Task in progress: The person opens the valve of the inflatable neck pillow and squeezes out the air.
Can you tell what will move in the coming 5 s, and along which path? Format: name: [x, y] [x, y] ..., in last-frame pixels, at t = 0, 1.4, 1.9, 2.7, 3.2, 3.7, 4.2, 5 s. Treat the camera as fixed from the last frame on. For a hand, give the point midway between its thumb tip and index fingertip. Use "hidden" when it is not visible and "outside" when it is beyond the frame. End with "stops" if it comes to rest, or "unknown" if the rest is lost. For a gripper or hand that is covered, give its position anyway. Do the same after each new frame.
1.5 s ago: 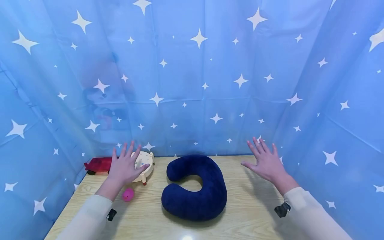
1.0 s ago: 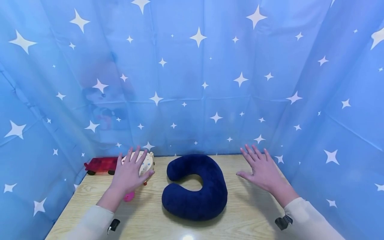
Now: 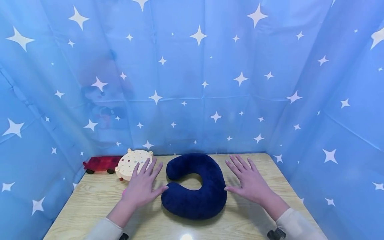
navy blue U-shaped neck pillow: [214, 186] [214, 185] [214, 186] [216, 188] [215, 193] [212, 196] [210, 197] [206, 199]
left hand: [169, 175] [198, 201] [198, 202] [191, 197] [188, 195] [198, 200] [196, 199] [195, 197]
right hand: [230, 175] [214, 197] [213, 200] [211, 207] [205, 208] [198, 205] [205, 201] [210, 201]

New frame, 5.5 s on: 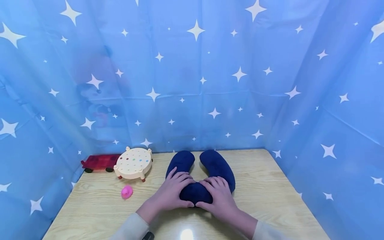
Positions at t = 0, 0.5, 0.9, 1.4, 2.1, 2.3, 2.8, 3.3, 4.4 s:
left hand: [200, 194] [197, 192] [199, 191] [207, 189] stops
right hand: [202, 193] [218, 192] [217, 191] [214, 188] [232, 185] [232, 190] [231, 191] [232, 194] [234, 196]

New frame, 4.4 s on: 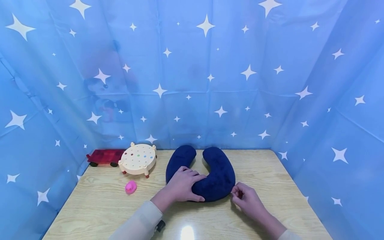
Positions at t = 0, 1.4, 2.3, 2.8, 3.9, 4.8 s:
right hand: [239, 197] [234, 202] [226, 202] [226, 203] [223, 205] [218, 206]

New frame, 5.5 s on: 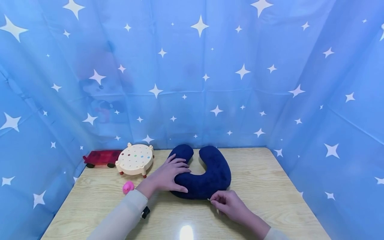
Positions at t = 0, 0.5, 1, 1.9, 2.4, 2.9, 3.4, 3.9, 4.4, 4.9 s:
right hand: [215, 203] [213, 203] [207, 204] [202, 204] [199, 204] [197, 203] [194, 203] [192, 203] stops

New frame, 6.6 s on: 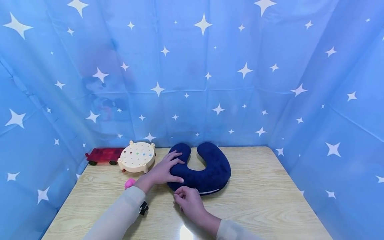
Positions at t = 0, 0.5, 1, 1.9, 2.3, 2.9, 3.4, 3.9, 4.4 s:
left hand: [188, 172] [188, 173] [188, 173] [188, 173] [188, 173] [188, 173] [189, 172] [202, 185] [203, 183]
right hand: [179, 197] [175, 195] [173, 192] [175, 195] [196, 188] [207, 184] stops

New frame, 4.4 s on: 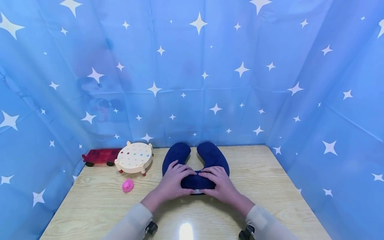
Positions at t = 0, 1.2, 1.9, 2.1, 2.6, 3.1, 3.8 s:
left hand: [200, 183] [198, 169] [202, 181] stops
right hand: [204, 183] [205, 169] [204, 167] [204, 168] [204, 172] [204, 174] [199, 180]

